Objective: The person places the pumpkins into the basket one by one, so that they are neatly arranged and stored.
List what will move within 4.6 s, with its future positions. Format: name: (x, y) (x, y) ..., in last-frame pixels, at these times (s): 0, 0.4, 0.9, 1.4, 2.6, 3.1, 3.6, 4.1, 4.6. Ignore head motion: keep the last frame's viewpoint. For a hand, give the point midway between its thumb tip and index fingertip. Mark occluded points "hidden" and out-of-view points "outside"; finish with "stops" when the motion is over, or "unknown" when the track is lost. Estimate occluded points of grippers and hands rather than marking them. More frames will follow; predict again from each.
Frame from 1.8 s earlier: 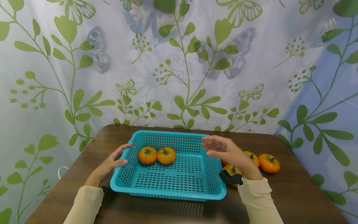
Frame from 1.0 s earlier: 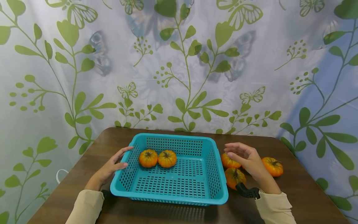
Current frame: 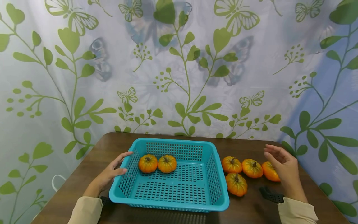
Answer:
small orange pumpkin: (272, 171) (272, 171) (272, 171) (274, 171) (278, 164) (269, 157) (260, 154) (250, 154) (241, 156)
right hand: (267, 150) (280, 156) (282, 164) (280, 170) (285, 163) (276, 156) (267, 153) (256, 152) (246, 154)

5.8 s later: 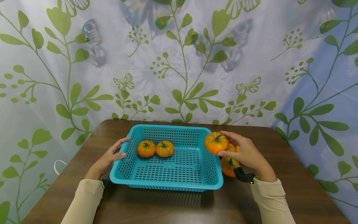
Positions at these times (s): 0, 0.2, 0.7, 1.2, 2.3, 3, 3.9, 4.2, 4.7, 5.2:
small orange pumpkin: (216, 143) (215, 144) (208, 145) (198, 145) (185, 146) (184, 148) stops
right hand: (223, 142) (220, 143) (213, 143) (202, 144) (189, 144) (188, 147) (188, 147) (189, 147) (190, 143) (192, 140)

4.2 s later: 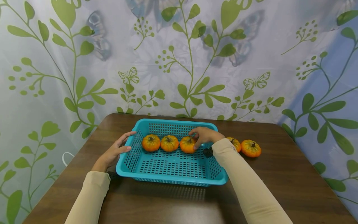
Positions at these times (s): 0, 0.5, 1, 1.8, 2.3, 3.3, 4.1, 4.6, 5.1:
right hand: (193, 142) (195, 138) (197, 136) (210, 135) (221, 135) (239, 152) (242, 160) stops

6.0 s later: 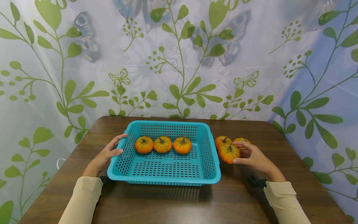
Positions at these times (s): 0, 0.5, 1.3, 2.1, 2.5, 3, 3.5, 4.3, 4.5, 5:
orange-green pumpkin: (229, 152) (229, 145) (219, 142) (207, 143) (198, 145) (185, 148) (175, 151) (164, 156) (162, 157) (155, 158)
right hand: (236, 152) (236, 145) (226, 141) (213, 142) (203, 143) (189, 146) (180, 149) (167, 154) (165, 154) (158, 156)

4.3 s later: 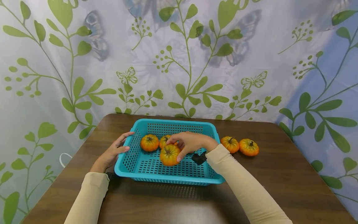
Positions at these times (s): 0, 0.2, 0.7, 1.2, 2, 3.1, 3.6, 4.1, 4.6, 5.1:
orange-green pumpkin: (170, 155) (167, 155) (161, 157) (158, 159) (151, 162) (146, 160) stops
right hand: (173, 153) (170, 152) (163, 155) (160, 157) (154, 159) (150, 156) (151, 153) (159, 148) (171, 144) (184, 140)

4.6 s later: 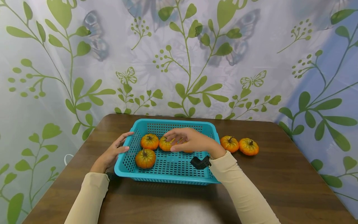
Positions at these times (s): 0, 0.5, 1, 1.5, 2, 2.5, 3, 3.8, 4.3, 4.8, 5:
right hand: (170, 143) (183, 139) (200, 135) (215, 130) (227, 130) (237, 131) (250, 130) (256, 136) (256, 141) (253, 144) (253, 145)

